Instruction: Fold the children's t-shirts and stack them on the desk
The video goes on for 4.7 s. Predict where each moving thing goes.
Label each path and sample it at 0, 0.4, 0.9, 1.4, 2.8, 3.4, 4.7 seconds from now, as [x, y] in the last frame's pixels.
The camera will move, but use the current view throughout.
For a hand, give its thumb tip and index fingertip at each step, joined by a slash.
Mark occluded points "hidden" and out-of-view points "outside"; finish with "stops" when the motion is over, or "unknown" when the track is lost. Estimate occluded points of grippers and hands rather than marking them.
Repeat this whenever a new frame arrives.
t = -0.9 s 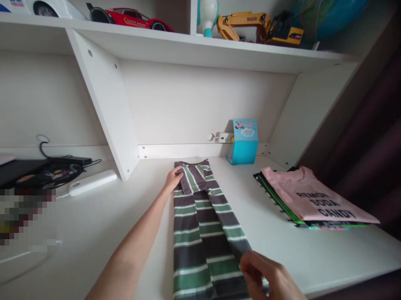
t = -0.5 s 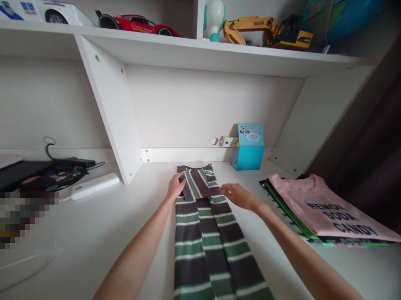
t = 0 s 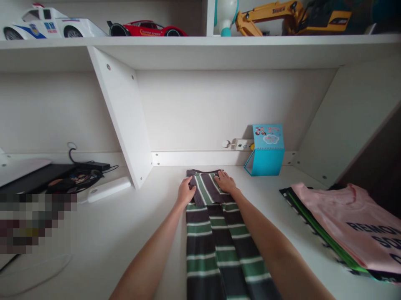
green and gray striped t-shirt: [219, 233] [219, 237] [224, 251] [226, 263] [213, 187] [229, 236] [276, 254]
left hand: [194, 187]/[193, 177] [193, 186]/[194, 180] [216, 258]/[213, 225] outside [194, 165]/[193, 163] [200, 226]/[210, 223] [240, 233]/[243, 215]
right hand: [216, 176]/[219, 171] [234, 245]/[228, 217] outside outside [228, 165]/[230, 166] [255, 234]/[243, 227] [298, 231]/[287, 210]

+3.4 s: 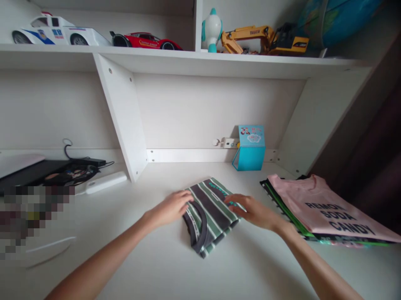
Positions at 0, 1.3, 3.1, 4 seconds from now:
green and gray striped t-shirt: [212, 213] [247, 225] hidden hidden
bright green t-shirt: [289, 214] [289, 214] hidden [102, 236]
white t-shirt with black stripes: [281, 209] hidden hidden [138, 212]
left hand: [189, 206]/[197, 205] [220, 210]/[224, 197] [141, 187]/[146, 183] unknown
right hand: [231, 209]/[224, 206] [265, 208]/[259, 193] unknown

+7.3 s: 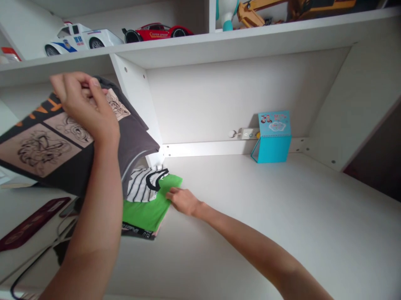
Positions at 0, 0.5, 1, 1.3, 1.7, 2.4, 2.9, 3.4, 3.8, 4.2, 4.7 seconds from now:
black t-shirt with white lettering: [138, 232] [138, 232] [138, 232] [138, 232] [152, 211] [135, 175] [142, 199] [156, 198] stops
bright green t-shirt: [150, 208] [148, 162] [138, 151] [140, 170] stops
dark gray printed t-shirt: [72, 142] [97, 173] [111, 191] [116, 198] stops
black t-shirt with colorful print: [68, 242] [68, 242] [68, 242] [68, 242] [68, 242] [68, 242] [68, 242] [79, 205] [140, 199] [162, 207] [181, 191]
left hand: [95, 83]/[98, 83] [144, 169]/[135, 154] [117, 167]/[115, 164] [119, 169]/[106, 160] [149, 200]/[152, 199] [135, 220]/[133, 216] [110, 226]/[109, 215] [88, 182]/[88, 184] [231, 200]/[242, 191] [243, 255]/[256, 254] [213, 176]/[227, 159]
right hand: [174, 201]/[168, 202] [156, 138]/[154, 140] [145, 106]/[145, 108] [169, 153]/[166, 152] [170, 197]/[167, 202] [150, 140]/[151, 140] [154, 187]/[148, 184] [189, 194]/[184, 197] [237, 162]/[231, 161] [249, 209]/[236, 193] [251, 140]/[252, 150]

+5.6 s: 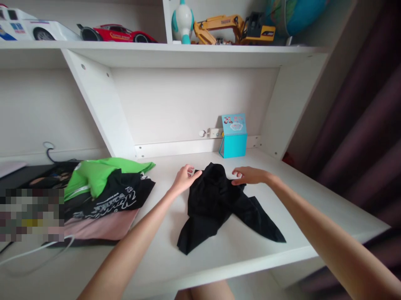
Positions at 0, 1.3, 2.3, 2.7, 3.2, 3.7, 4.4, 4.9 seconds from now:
black t-shirt with colorful print: [216, 203] [226, 114] [211, 207] [210, 215] [210, 215] [210, 215] [211, 213] [211, 211]
left hand: [202, 175]/[197, 173] [112, 25]/[122, 36] unknown
right hand: [233, 183]/[234, 178] [348, 33]/[339, 23] unknown

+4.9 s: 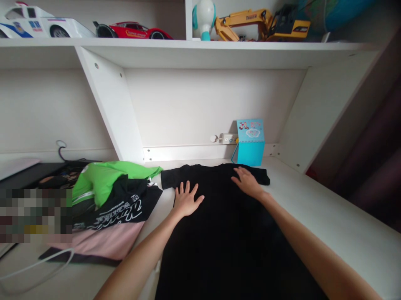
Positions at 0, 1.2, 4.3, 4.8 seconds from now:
black t-shirt with colorful print: [224, 229] [224, 226] [234, 228] [233, 226]
left hand: [203, 197]/[197, 184] [201, 192]/[197, 182] [209, 184]/[204, 175] unknown
right hand: [234, 178]/[236, 169] [220, 182]/[227, 172] [260, 187]/[259, 190] [251, 168]/[253, 169]

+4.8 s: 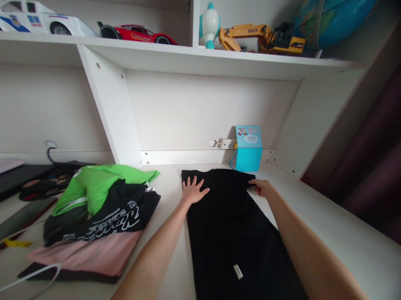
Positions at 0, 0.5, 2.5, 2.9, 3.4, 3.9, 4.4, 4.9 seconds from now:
black t-shirt with colorful print: [233, 233] [227, 237] [220, 241] [219, 232] [216, 227] [219, 235] [218, 248] [220, 254]
right hand: [250, 173]/[251, 174] [216, 176]/[215, 172] unknown

